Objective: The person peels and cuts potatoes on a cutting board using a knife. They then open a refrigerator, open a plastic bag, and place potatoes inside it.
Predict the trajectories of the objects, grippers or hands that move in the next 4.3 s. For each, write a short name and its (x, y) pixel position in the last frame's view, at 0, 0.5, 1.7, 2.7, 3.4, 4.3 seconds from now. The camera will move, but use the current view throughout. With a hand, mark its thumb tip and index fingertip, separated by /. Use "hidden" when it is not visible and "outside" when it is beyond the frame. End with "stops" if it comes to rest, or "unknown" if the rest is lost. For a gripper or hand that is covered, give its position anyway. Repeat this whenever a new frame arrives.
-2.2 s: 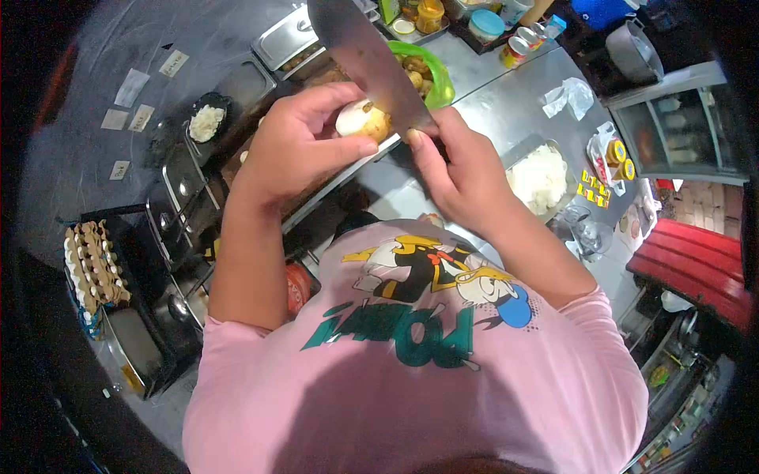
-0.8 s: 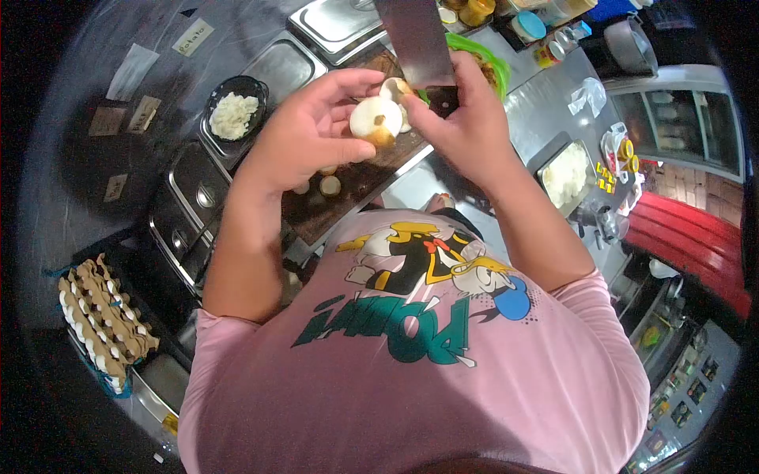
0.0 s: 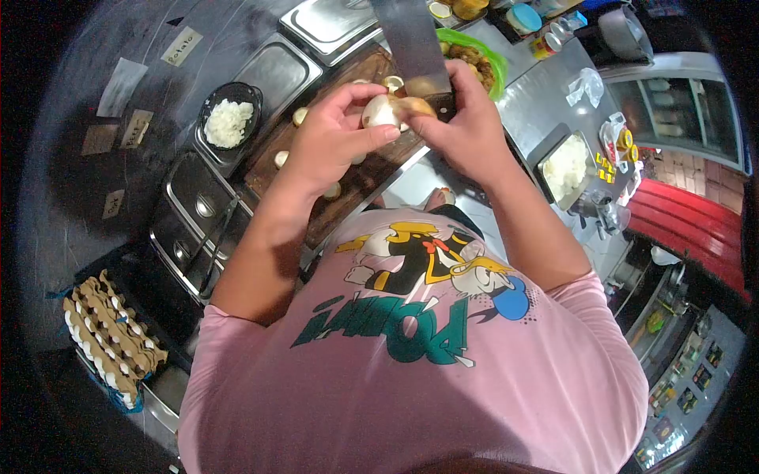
large kitchen knife: (415, 47) (420, 40) (413, 63) (459, 93) (407, 84) (478, 48)
small onion: (383, 115) (389, 110) (314, 139) (324, 122) stops
small onion: (327, 167) (327, 167) (327, 167) (311, 145) (366, 116) (444, 90)
curled strip of onion skin: (416, 109) (414, 89) (391, 87) (394, 87) hidden hidden
left hand: (392, 126)/(386, 86) (386, 120)/(387, 94) (321, 138)/(310, 135) (331, 173)/(326, 158) (370, 132)/(371, 97) (462, 97)/(455, 70)
right hand: (407, 114)/(422, 71) (416, 93)/(436, 62) (393, 96)/(421, 86) (462, 131)/(470, 123) (444, 139)/(450, 138) (488, 122)/(500, 119)

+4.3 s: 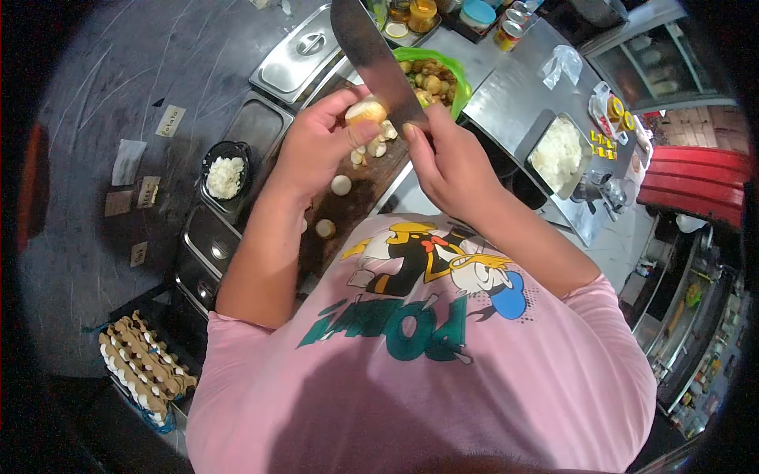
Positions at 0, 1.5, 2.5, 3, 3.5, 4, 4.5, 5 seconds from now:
large kitchen knife: (378, 69) (395, 47) (397, 46) (384, 44) (357, 49) (321, 64) (342, 50) (345, 51)
small onion: (365, 116) (372, 122) (376, 127) (386, 127) (379, 152) (363, 175) (344, 150) (342, 158)
curled strip of onion skin: hidden hidden (397, 111) (403, 111) (379, 122) (364, 129) (367, 114) (362, 115)
left hand: (374, 119)/(376, 94) (390, 145)/(381, 96) (391, 148)/(386, 101) (384, 132)/(390, 104) (380, 148)/(391, 133) (370, 176)/(383, 166) (346, 152)/(356, 138) (345, 161)/(356, 149)
right hand: (407, 134)/(422, 127) (405, 131)/(418, 91) (408, 124)/(419, 81) (408, 120)/(416, 79) (405, 121)/(401, 81) (378, 130)/(371, 88) (377, 112)/(378, 75) (375, 105)/(374, 73)

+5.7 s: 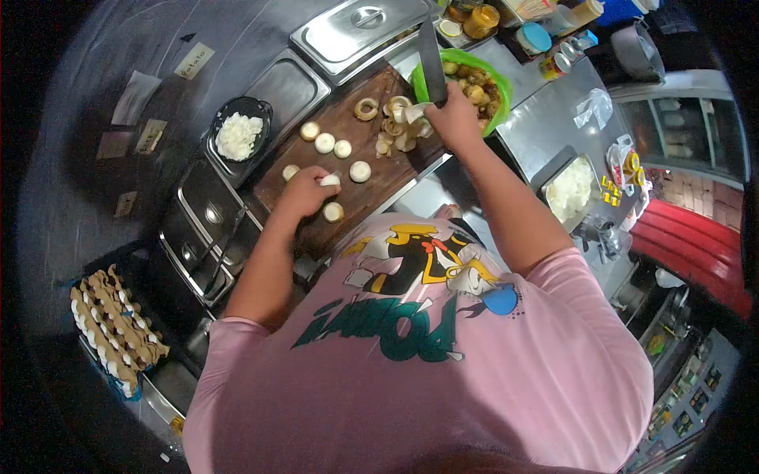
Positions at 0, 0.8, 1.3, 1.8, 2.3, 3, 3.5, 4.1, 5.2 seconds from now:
large kitchen knife: (432, 64) (431, 76) (459, 98) (480, 117) (487, 115) (452, 129) (452, 138) (522, 179) (518, 165)
small onion: (310, 130) (310, 130) (310, 130) (310, 130) (313, 137) (318, 147) (431, 170) (502, 217) (502, 222)
curled strip of onion skin: (416, 114) (397, 104) (397, 104) (397, 104) (397, 104) (397, 104) hidden hidden hidden
left hand: (339, 188)/(330, 178) (340, 166)/(338, 167) (332, 156)/(331, 158) (390, 109)/(390, 101) (341, 120)/(341, 105) (322, 154)/(317, 126) (439, 186)/(431, 142) (510, 239)/(505, 200) (510, 246)/(507, 198)
right hand: (429, 105)/(444, 92) (414, 104)/(437, 105) (447, 127)/(463, 128) (470, 146)/(480, 147) (479, 150)/(488, 150) (460, 170)/(467, 166) (489, 193)/(495, 190) (542, 231)/(545, 222) (538, 219)/(544, 211)

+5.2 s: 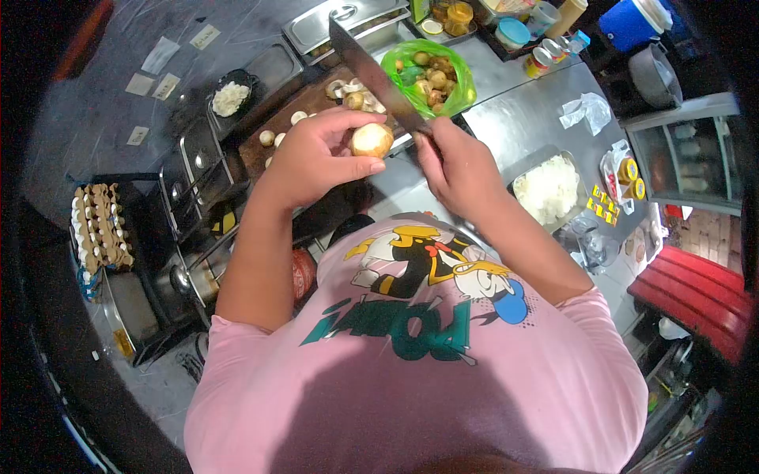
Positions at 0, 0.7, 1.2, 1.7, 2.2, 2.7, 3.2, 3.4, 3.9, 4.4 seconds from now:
large kitchen knife: (378, 81) (399, 81) (413, 75) (432, 67) (422, 70) (410, 70) (385, 66) (363, 48) (355, 56) (335, 66)
small onion: (371, 141) (389, 154) (397, 151) (406, 139) (404, 159) (401, 164) (348, 166) (297, 149) (285, 124) (285, 124)
small onion: (280, 140) (280, 140) (280, 140) (280, 140) (280, 140) (280, 140) (280, 140) (280, 140) (280, 138) (269, 128)
curled strip of onion skin: hidden hidden (412, 139) (418, 124) (403, 132) (396, 131) (382, 126) (360, 95) (346, 96) (325, 88)
left hand: (377, 166)/(381, 121) (387, 181)/(396, 138) (395, 178)/(404, 129) (406, 152)/(410, 117) (410, 154)/(415, 144) (403, 149)/(405, 162) (362, 169)/(361, 155) (310, 152)/(306, 139) (284, 139)/(283, 126) (273, 139)/(280, 117)
right hand: (417, 142)/(429, 137) (418, 165)/(425, 115) (425, 155)/(437, 115) (425, 137)/(447, 102) (423, 136)/(443, 104) (420, 136)/(433, 105) (389, 114)/(401, 93) (364, 84)/(377, 71) (353, 86)/(367, 75) (340, 97)/(353, 98)

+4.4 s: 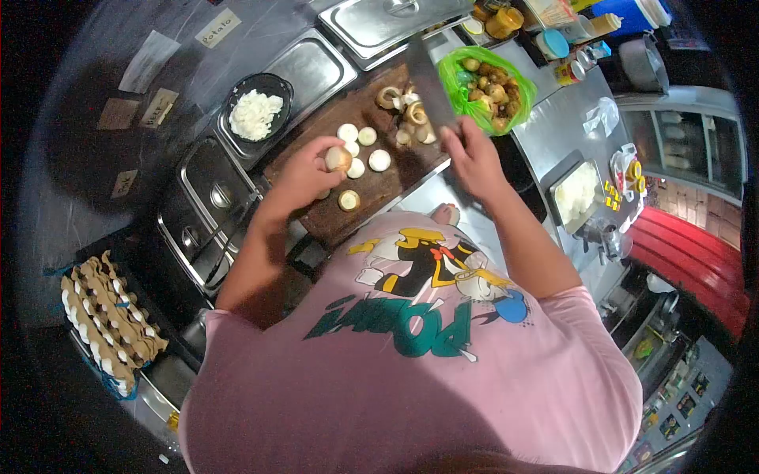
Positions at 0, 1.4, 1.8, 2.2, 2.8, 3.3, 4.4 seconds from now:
large kitchen knife: (431, 88) (491, 93) (495, 91) (501, 87) (523, 74) (534, 79) (639, 165)
small onion: (338, 159) (469, 146) (469, 144) (475, 139) (487, 136) (489, 143) (598, 202)
left hand: (344, 172)/(344, 142) (473, 163)/(470, 124) (471, 164)/(471, 123) (476, 156)/(471, 119) (490, 159)/(492, 114) (483, 173)/(490, 125) (594, 208)/(594, 187)
right hand: (444, 131)/(453, 130) (502, 166)/(510, 158) (513, 164)/(522, 159) (517, 161)/(525, 155) (526, 147)/(533, 136) (521, 159)/(536, 125) (625, 208)/(626, 184)

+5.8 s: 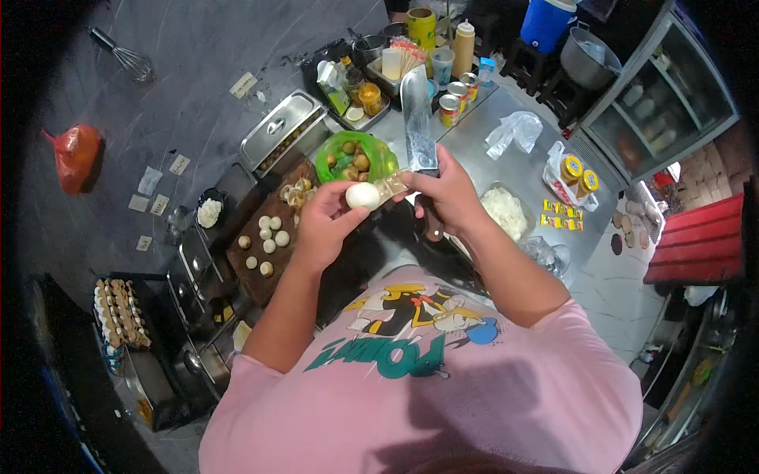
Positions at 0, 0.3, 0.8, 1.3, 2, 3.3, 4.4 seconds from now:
large kitchen knife: (419, 123) (387, 129) (301, 144) (256, 159) (300, 165) (235, 176) (222, 175)
small onion: (362, 197) (331, 197) (269, 199) (233, 209) (255, 244) hidden hidden
small onion: (244, 242) (244, 242) (244, 242) (244, 242) (244, 242) (239, 202) (242, 216)
curled strip of onion skin: (390, 187) (362, 187) (283, 193) (249, 196) (293, 197) hidden hidden
left hand: (365, 209)/(357, 184) (327, 205)/(324, 186) (261, 202)/(267, 188) (227, 210)/(231, 205) (252, 245)/(251, 239) (231, 206)/(243, 191) (236, 231)/(247, 207)
right hand: (404, 172)/(411, 150) (375, 170)/(384, 152) (293, 178)/(303, 166) (251, 188)/(260, 177) (293, 188)/(305, 180) (242, 207)/(252, 204) (231, 208)/(240, 204)

